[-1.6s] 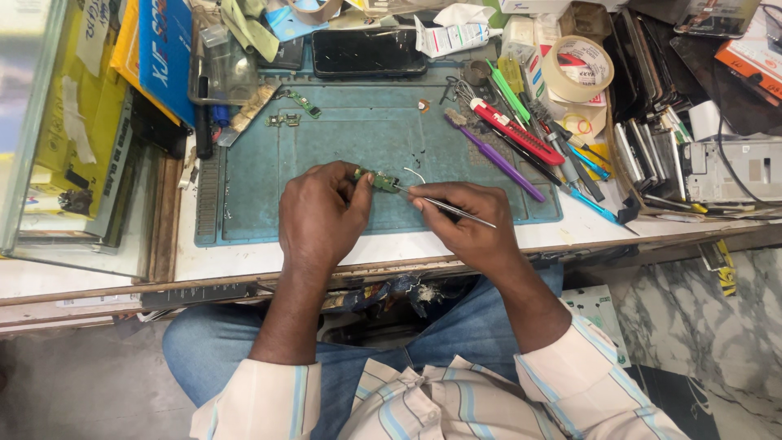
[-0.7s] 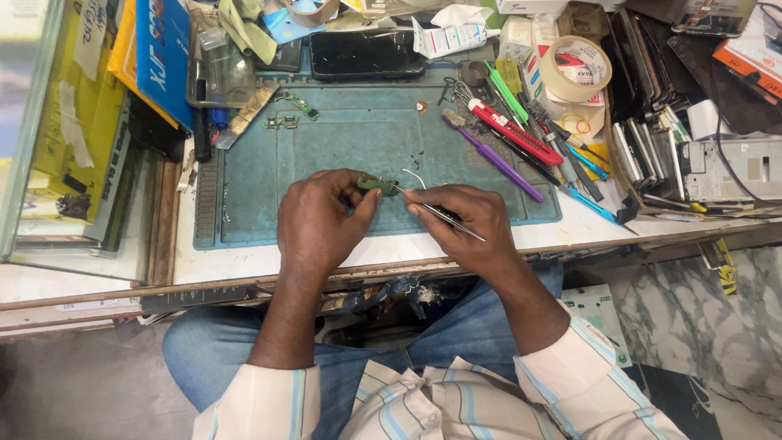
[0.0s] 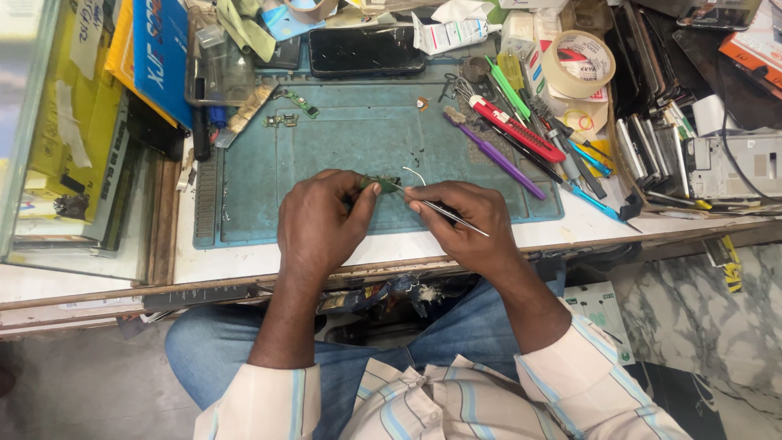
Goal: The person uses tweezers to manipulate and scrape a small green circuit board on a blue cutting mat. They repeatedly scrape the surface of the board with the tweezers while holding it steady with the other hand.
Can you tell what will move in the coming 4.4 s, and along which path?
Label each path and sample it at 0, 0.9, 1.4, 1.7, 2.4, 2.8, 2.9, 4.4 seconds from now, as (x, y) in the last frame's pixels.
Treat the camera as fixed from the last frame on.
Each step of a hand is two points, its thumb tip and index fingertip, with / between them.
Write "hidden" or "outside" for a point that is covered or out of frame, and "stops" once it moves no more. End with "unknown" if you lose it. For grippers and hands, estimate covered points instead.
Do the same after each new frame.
small green circuit board: (380, 185) (406, 174) (384, 187) stops
metal tweezers: (445, 213) (456, 214) (448, 214) (454, 206) (449, 212) (449, 214) (457, 207) (455, 229)
left hand: (376, 188)/(366, 192) (391, 204)/(377, 184) (390, 201)/(379, 191) (378, 191)/(373, 188) (370, 184)/(371, 190) (369, 184)/(371, 189) (371, 191)/(373, 191) (363, 205)/(355, 203)
right hand: (415, 209)/(411, 194) (426, 204)/(423, 187) (418, 214)/(413, 195) (424, 204)/(420, 186) (419, 211)/(418, 193) (417, 211)/(414, 196) (426, 201)/(425, 185) (421, 214)/(434, 206)

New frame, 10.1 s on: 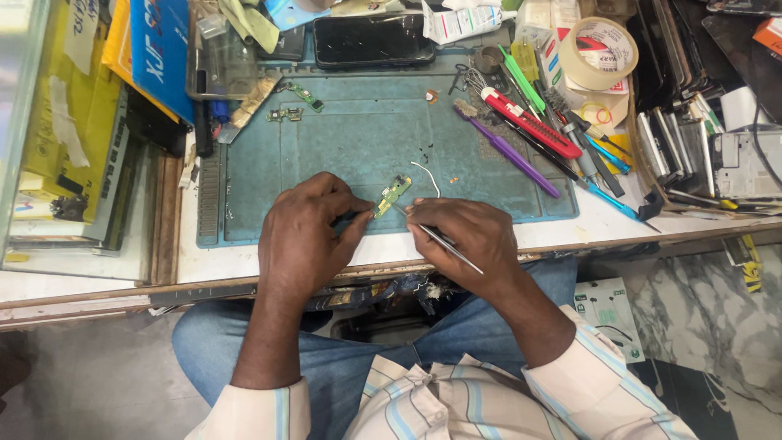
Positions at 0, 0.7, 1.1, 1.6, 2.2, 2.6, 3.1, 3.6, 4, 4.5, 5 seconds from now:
metal tweezers: (437, 238) (434, 249) stops

